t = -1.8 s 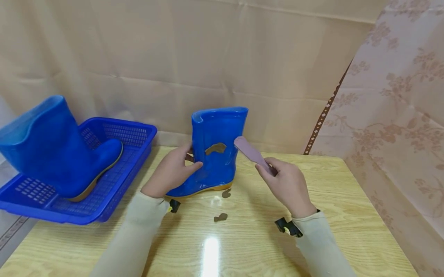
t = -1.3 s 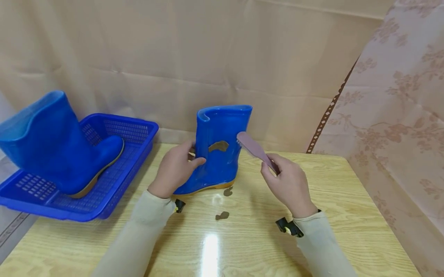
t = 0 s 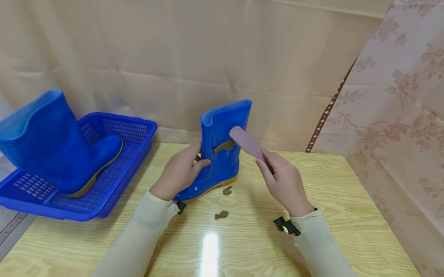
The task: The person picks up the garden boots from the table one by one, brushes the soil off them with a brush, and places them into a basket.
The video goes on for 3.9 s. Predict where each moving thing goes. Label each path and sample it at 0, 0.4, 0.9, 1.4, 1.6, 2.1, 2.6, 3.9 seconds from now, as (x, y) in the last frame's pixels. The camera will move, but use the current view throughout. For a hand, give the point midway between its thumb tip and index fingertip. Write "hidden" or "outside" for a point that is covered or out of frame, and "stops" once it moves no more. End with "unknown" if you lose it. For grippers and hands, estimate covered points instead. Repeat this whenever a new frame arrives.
mauve cleaning brush: (250, 147) (248, 150) (254, 143) (251, 144) (250, 145) (249, 147) (249, 147) (240, 156)
right hand: (259, 157) (256, 158) (263, 155) (260, 154) (259, 155) (258, 156) (257, 156) (249, 161)

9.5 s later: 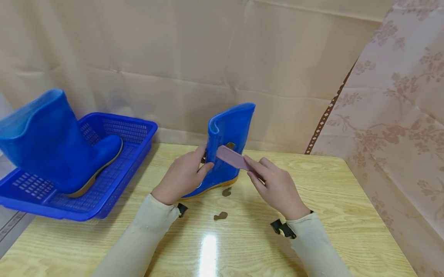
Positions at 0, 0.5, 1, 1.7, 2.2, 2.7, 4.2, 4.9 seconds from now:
mauve cleaning brush: (238, 161) (241, 161) (238, 161) (242, 158) stops
right hand: (246, 166) (250, 166) (247, 166) (252, 163) stops

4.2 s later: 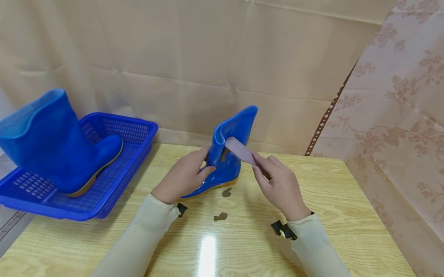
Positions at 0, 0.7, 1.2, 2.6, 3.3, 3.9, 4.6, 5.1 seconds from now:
mauve cleaning brush: (245, 155) (245, 158) (244, 157) (242, 158) (243, 158) (241, 165) (239, 161) (238, 167)
right hand: (254, 161) (255, 164) (251, 163) (250, 164) (252, 170) (250, 176) (247, 172) (246, 176)

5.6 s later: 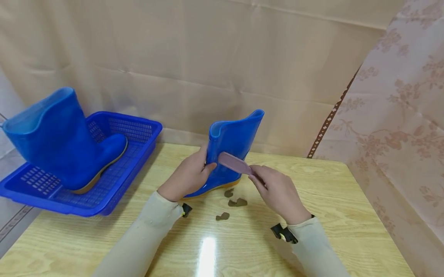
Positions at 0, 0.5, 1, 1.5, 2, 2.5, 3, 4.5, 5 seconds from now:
blue rubber garden boot: (225, 158) (225, 157) (225, 157) (225, 156) (225, 156) (224, 155) (223, 155) (213, 158) (208, 157)
mauve cleaning brush: (240, 166) (242, 171) (247, 157) (244, 165) (248, 162) (254, 154) (253, 155) (250, 151) (249, 154)
left hand: (216, 153) (216, 152) (216, 152) (216, 151) (216, 152) (216, 150) (213, 154) (209, 158) (204, 159)
right hand: (248, 175) (250, 178) (255, 172) (253, 179) (256, 178) (262, 170) (261, 170) stops

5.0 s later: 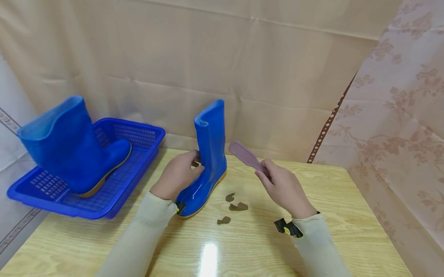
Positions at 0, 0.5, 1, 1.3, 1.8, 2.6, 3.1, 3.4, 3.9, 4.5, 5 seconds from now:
blue rubber garden boot: (210, 162) (212, 164) (208, 162) (208, 163) (202, 164) (204, 163) (204, 142) (213, 144) (220, 152) (223, 157) (225, 157)
mauve cleaning brush: (249, 158) (252, 160) (252, 160) (251, 160) (248, 162) (251, 163) (262, 154) (264, 152) (258, 152) (254, 155) (252, 155)
left hand: (205, 163) (205, 166) (208, 161) (208, 164) (186, 145) (192, 144) (185, 138) (190, 142) (201, 153) (205, 152) (207, 151)
right hand: (258, 172) (260, 173) (261, 174) (260, 174) (257, 176) (259, 174) (267, 167) (270, 165) (264, 164) (259, 165) (258, 165)

